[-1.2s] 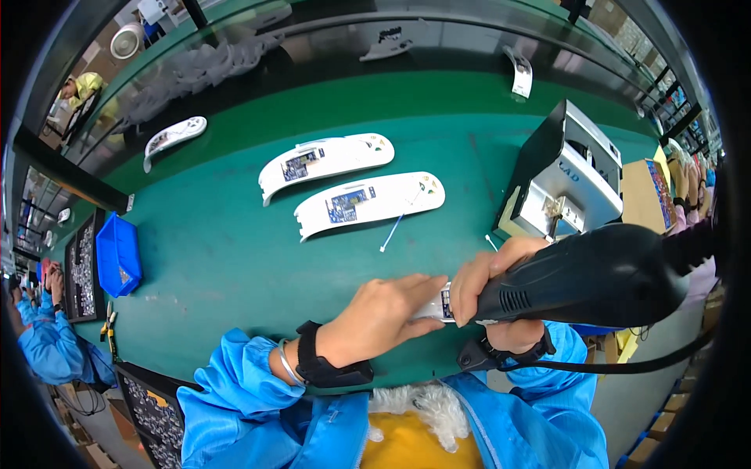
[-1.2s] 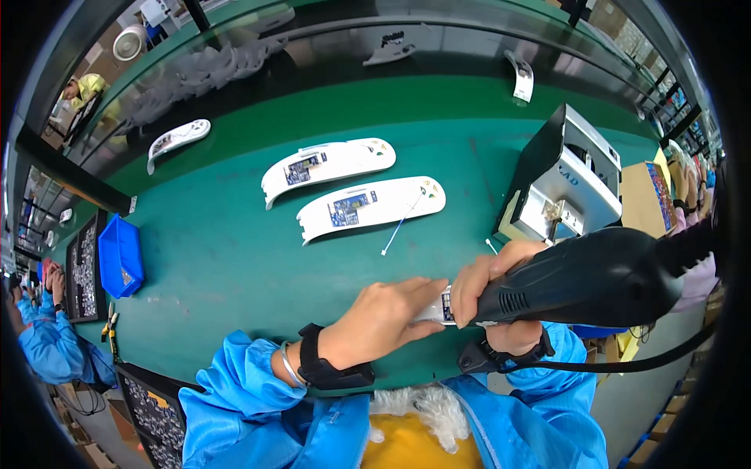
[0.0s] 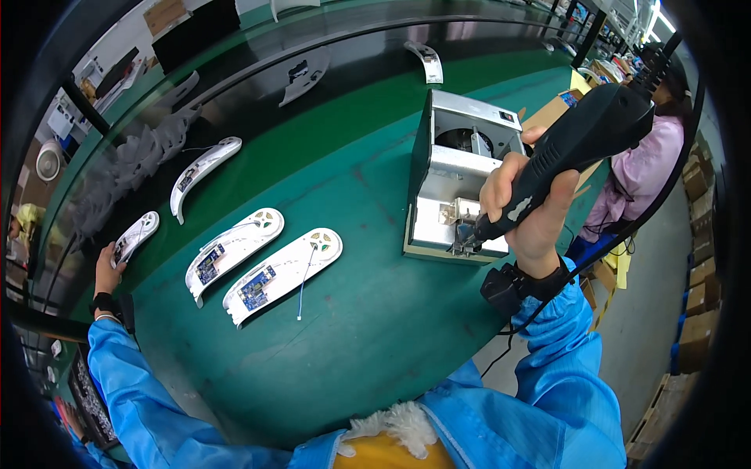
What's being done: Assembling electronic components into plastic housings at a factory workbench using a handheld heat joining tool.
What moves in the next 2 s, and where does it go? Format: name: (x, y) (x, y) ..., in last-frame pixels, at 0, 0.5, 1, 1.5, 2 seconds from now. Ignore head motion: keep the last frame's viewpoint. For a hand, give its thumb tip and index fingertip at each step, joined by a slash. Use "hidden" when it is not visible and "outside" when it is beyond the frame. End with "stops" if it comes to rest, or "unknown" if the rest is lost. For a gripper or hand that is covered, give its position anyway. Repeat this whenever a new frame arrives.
black electric screwdriver: (563, 150) (575, 183) (534, 164) (462, 222) (453, 226)
white plastic housing with circuit board: (134, 238) (177, 244) (382, 342) (357, 346) (358, 341)
left hand: (123, 268)/(112, 240) (158, 307)/(139, 268) (367, 368)/(350, 316) stops
right hand: (585, 176)/(520, 134) (556, 235)/(504, 162) (575, 162)/(488, 140) (510, 253)/(409, 199) (457, 289)/(389, 223)

